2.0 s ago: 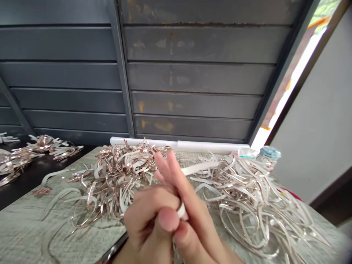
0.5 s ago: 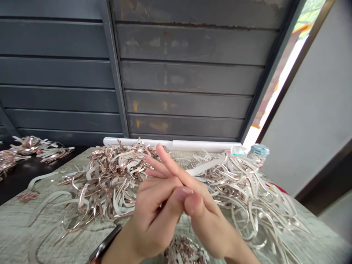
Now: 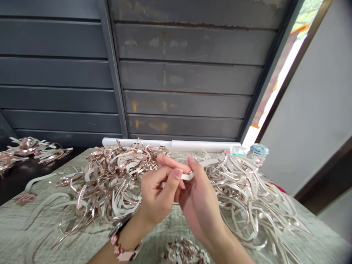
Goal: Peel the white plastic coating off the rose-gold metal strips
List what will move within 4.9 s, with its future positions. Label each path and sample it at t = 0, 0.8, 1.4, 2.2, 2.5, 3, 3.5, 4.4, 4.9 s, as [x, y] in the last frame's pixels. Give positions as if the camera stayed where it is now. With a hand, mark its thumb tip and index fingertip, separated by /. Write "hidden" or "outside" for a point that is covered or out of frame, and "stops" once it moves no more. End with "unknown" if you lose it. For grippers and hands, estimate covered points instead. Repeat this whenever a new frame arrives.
white-coated rose-gold strip: [190, 175] [171, 171] [171, 173] [197, 159] [207, 152] [203, 159] [191, 169] [192, 165] [219, 161]
left hand: [179, 170]/[183, 191] [144, 157]/[154, 186] [126, 149]/[141, 166] [128, 141]/[139, 159] [129, 146]/[136, 158] [192, 172]/[193, 181] [181, 158]/[179, 179] [162, 155]/[155, 167] [154, 147]/[161, 149]
right hand: [193, 155]/[159, 158] [166, 173]/[159, 144] [183, 155]/[162, 150] [223, 150]/[211, 136] [230, 147]/[218, 132] [187, 161]/[182, 137] [196, 147]/[169, 145] [211, 145]/[192, 136] [242, 137]/[216, 133]

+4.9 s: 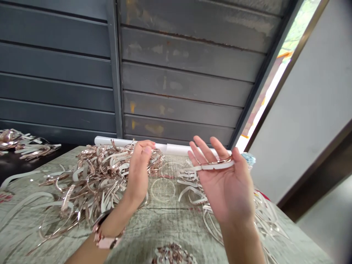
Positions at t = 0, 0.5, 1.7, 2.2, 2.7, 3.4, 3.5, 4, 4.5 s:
white-coated rose-gold strip: [212, 166] [208, 181] [233, 152] hidden hidden hidden hidden hidden hidden
thin white plastic coating strip: hidden hidden hidden hidden hidden [177, 237] [183, 232] [168, 229] [176, 244]
left hand: [153, 149]/[159, 151] [183, 175]/[185, 186] unknown
right hand: [233, 145]/[211, 140] [184, 163]/[170, 152] [230, 141]/[207, 148] unknown

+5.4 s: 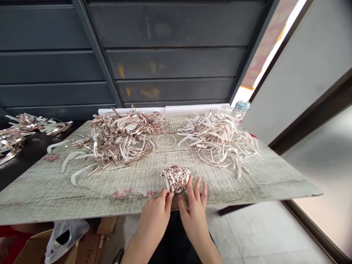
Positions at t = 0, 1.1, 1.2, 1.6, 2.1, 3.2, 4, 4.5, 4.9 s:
thin white plastic coating strip: [175, 191] [175, 192] [174, 192] hidden hidden hidden hidden hidden [162, 183]
left hand: [171, 192]/[171, 199] [164, 196]/[166, 198] [163, 196]/[165, 199] [159, 199]/[160, 203] [156, 193]/[155, 192] [179, 199]/[180, 200] [176, 200]/[181, 190] [164, 188]/[161, 185] [161, 191]/[160, 199]
right hand: [184, 194]/[190, 176] [189, 200]/[180, 192] [187, 198]/[179, 187] [176, 189]/[174, 184] [179, 190]/[176, 183] [186, 194]/[178, 184] [187, 182]/[187, 183] [195, 173]/[194, 174] [170, 178]/[169, 164]

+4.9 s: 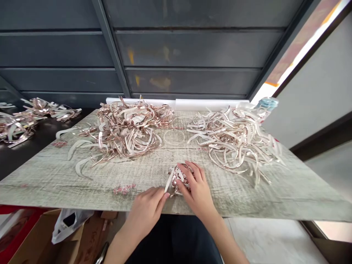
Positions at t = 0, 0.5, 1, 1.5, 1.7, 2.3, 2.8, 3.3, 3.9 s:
white-coated rose-gold strip: hidden hidden hidden [136, 119] [125, 93] [186, 82] [188, 88] [190, 94] [196, 91]
left hand: [167, 192]/[165, 201] [196, 193]/[196, 199] [200, 230]/[199, 241] [139, 119]/[137, 125] [126, 86]/[129, 95] [167, 83]/[169, 61] [177, 93]/[177, 93] [178, 100]/[168, 102] [178, 102]/[179, 99]
right hand: [178, 179]/[177, 164] [183, 185]/[181, 161] [171, 170]/[175, 167] [195, 141]/[196, 127] [192, 109]/[186, 99] [189, 86]/[175, 83] [190, 91]/[172, 86] [190, 94]/[175, 91] [192, 91]/[178, 93]

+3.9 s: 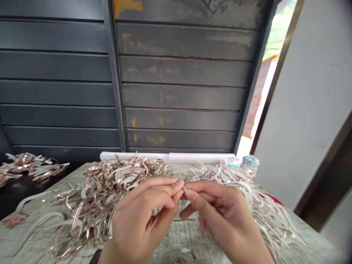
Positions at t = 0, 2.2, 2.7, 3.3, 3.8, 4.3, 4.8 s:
white-coated rose-gold strip: [185, 190] hidden hidden [184, 189] [180, 188] [183, 187] [174, 184]

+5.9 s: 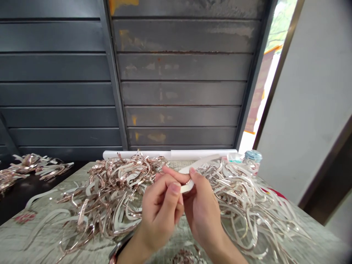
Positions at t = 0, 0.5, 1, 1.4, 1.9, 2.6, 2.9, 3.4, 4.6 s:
white-coated rose-gold strip: [190, 178] [183, 182] [181, 186] [177, 186] [169, 182] [177, 179] [194, 173] [201, 168] [196, 176]
left hand: [173, 183]/[177, 208] [149, 185]/[161, 212] [147, 175]/[157, 203] [141, 174]/[146, 199] [127, 166]/[129, 187] [107, 152]/[119, 168] [148, 166]/[154, 164] [185, 185]/[188, 197] [170, 178]/[172, 197]
right hand: [191, 165]/[164, 169] [211, 161]/[177, 147] [187, 167]/[163, 154] [185, 168]/[163, 155] [181, 168]/[164, 153] [205, 157]/[186, 141] [216, 155]/[196, 141] [187, 170]/[168, 156] [217, 150]/[193, 138]

